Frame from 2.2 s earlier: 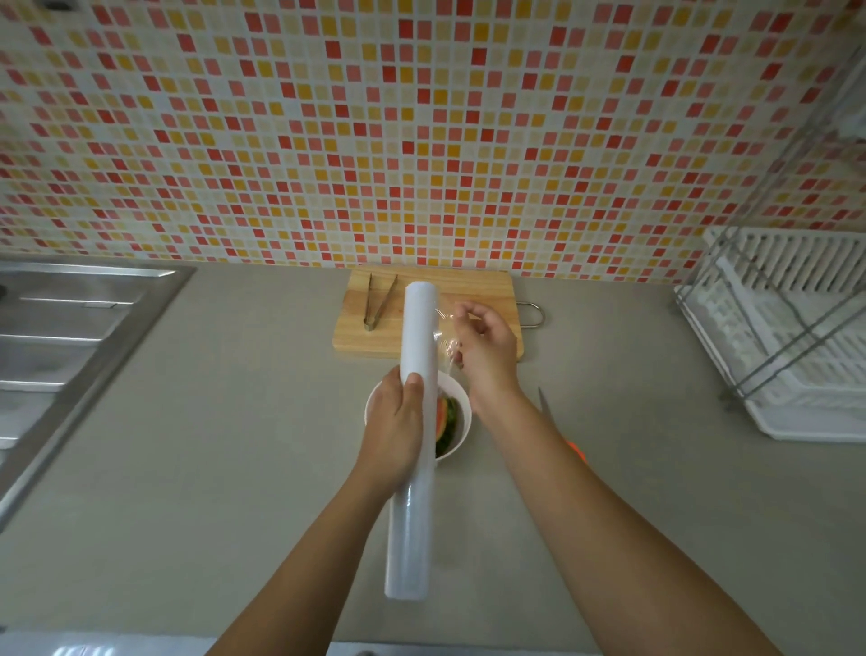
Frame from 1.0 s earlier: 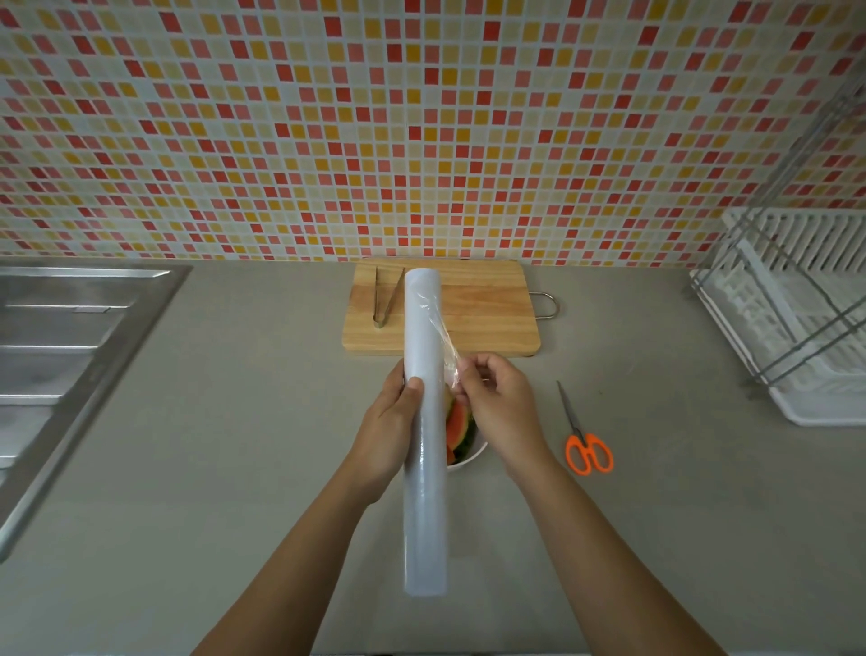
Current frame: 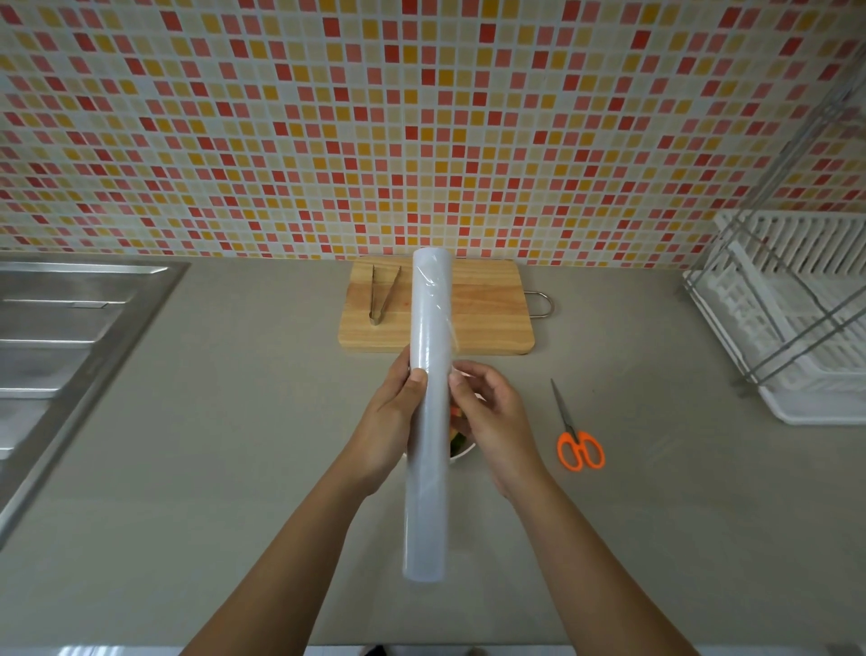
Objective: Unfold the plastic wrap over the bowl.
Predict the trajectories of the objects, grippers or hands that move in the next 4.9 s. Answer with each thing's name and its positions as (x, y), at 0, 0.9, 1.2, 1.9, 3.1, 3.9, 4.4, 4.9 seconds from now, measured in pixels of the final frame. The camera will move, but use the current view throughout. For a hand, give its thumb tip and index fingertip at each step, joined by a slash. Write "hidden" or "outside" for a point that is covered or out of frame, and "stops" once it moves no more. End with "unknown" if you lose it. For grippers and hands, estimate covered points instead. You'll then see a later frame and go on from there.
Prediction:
roll of plastic wrap: (429, 413) (432, 411) (429, 418) (421, 409) (414, 402) (406, 383) (399, 372) (401, 370)
left hand: (421, 367)/(440, 344) (427, 369)/(439, 342) (424, 375)/(434, 347) (418, 373)/(430, 345) (406, 358)/(413, 327) (394, 346)/(417, 371) (396, 377)/(405, 375) (400, 375)/(422, 368)
right hand: (449, 375)/(444, 374) (451, 370)/(449, 378) (454, 366)/(445, 378) (440, 382)/(443, 365) (438, 397)/(443, 411) (422, 415)/(430, 430) (422, 386)/(426, 405) (427, 390)/(429, 401)

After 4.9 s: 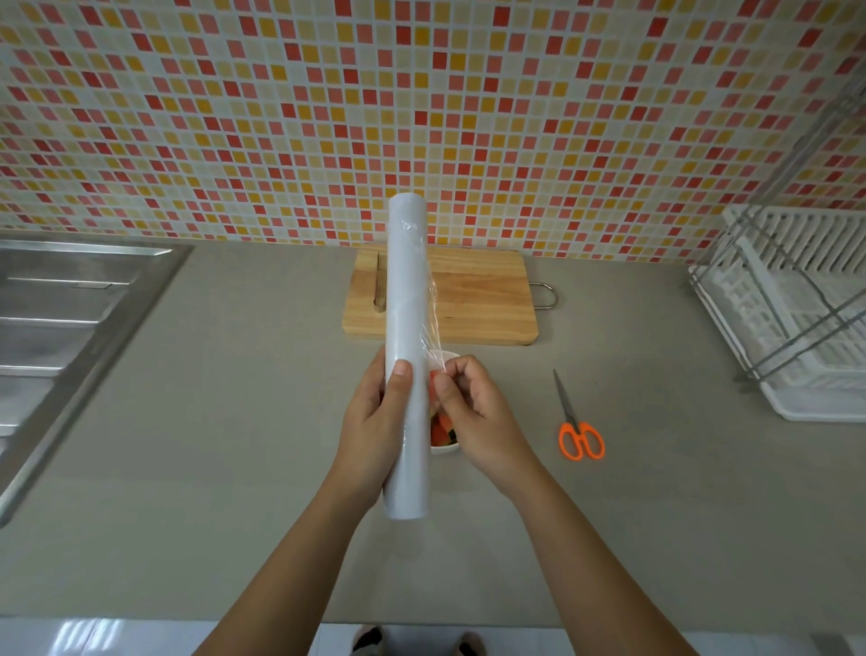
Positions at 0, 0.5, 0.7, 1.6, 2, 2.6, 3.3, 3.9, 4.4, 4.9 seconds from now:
roll of plastic wrap: (407, 354) (412, 349) (405, 346) (399, 353) (407, 342) (393, 338) (394, 333) (392, 326) (383, 319) (382, 316)
left hand: (407, 359)/(428, 354) (410, 355)/(431, 349) (404, 356)/(422, 340) (401, 358)/(413, 347) (409, 353)/(419, 338) (400, 349)/(403, 333) (394, 354)/(380, 322) (398, 352)/(376, 311) (389, 346)/(366, 305) (390, 337)/(368, 301)
right hand: (433, 375)/(435, 386) (439, 387)/(439, 403) (441, 387)/(436, 398) (425, 396)/(421, 411) (434, 396)/(432, 416) (426, 417)/(423, 417) (445, 418)/(438, 428) (500, 404)/(457, 436) (447, 421)/(446, 413) (388, 484)/(407, 504)

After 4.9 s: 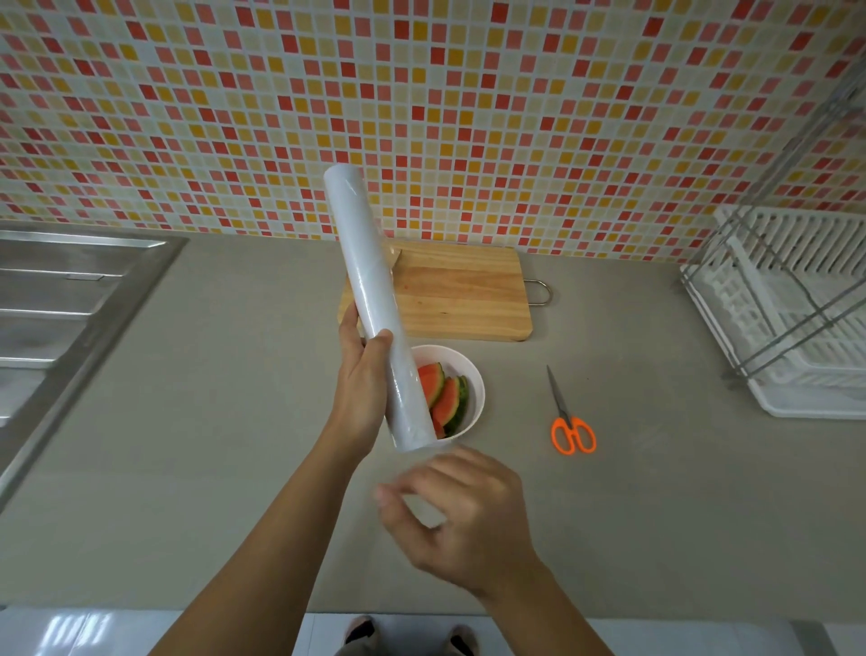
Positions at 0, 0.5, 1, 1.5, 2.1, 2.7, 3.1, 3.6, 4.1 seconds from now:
roll of plastic wrap: (379, 310) (418, 327) (428, 344) (421, 353) (418, 362) (418, 375) (411, 378) (409, 392) (396, 392)
left hand: (386, 330)/(364, 294) (425, 360)/(409, 313) (437, 374)/(418, 324) (427, 378)/(410, 334) (425, 385)/(427, 352) (424, 378)/(417, 368) (410, 365)/(411, 369) (412, 372)/(401, 381) (397, 358)/(400, 376)
right hand: (384, 474)/(403, 494) (460, 322)/(455, 320) (447, 329)/(444, 328) (436, 338)/(439, 342) (446, 337)/(438, 352) (444, 332)/(437, 359) (455, 334)/(449, 358) (462, 342)/(456, 364) (447, 344)/(442, 365)

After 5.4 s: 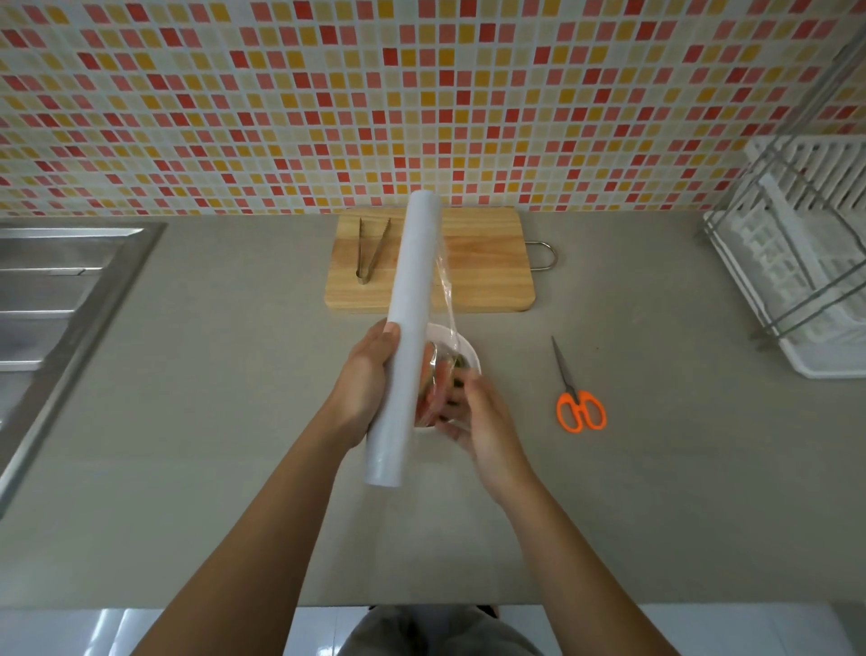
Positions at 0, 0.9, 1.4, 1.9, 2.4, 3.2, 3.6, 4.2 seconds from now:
roll of plastic wrap: (405, 338) (412, 332) (399, 362) (413, 362) (389, 372) stops
left hand: (396, 324)/(417, 334) (408, 312)/(419, 298) (417, 347)/(375, 332) (421, 356)/(405, 346) (399, 363)/(372, 364) (398, 362)/(371, 367) (398, 364)/(373, 372) (399, 364)/(371, 362)
right hand: (464, 370)/(437, 378) (511, 356)/(462, 367) (480, 324)/(462, 344) (485, 343)/(481, 383) (462, 358)/(458, 361) (444, 345)/(464, 318) (462, 325)/(462, 333) (488, 330)/(480, 320)

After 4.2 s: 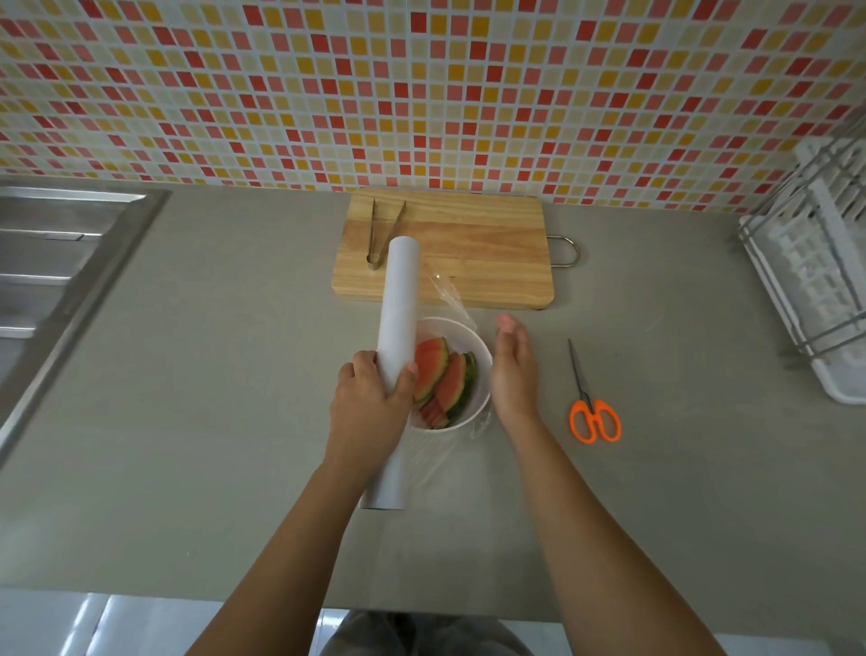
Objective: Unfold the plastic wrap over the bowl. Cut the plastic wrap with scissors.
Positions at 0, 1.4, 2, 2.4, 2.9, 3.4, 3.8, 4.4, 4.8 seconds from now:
roll of plastic wrap: (394, 371) (349, 370) (359, 336) stops
orange-handled scissors: (586, 398) (586, 398) (586, 398) (586, 398) (586, 398) (586, 398) (586, 398) (587, 399) (497, 352)
white bowl of watermelon slices: (436, 373) (427, 372) (434, 334) (434, 335) (437, 329) stops
left hand: (408, 361)/(378, 356) (342, 363)/(345, 393) (364, 359)/(350, 363) (354, 369)/(342, 373) (356, 393)/(349, 398) (349, 392)/(348, 406) stops
right hand: (504, 329)/(495, 318) (490, 339)/(474, 361) (492, 304)/(477, 323) (492, 303)/(478, 321) (496, 300)/(482, 320) (497, 296)/(479, 316) (555, 376)/(577, 357) (579, 412)/(596, 387) (489, 369)/(494, 347)

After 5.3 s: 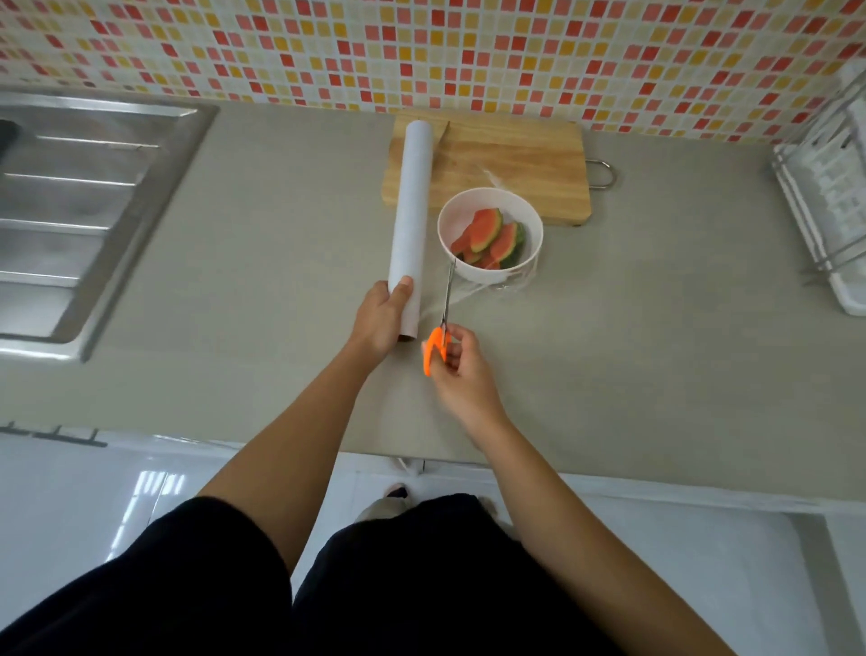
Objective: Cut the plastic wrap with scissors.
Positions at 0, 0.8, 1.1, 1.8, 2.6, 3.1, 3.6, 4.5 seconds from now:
orange-handled scissors: (442, 326) (421, 380) (420, 374) (418, 373) (421, 382) (416, 358) (419, 355) (424, 311)
right hand: (423, 346)/(433, 333) (406, 393)/(411, 400) (406, 383)/(410, 393) (405, 383)/(408, 385) (406, 394)/(408, 388) (400, 375)/(404, 367) (403, 374)/(405, 361) (410, 317)/(412, 321)

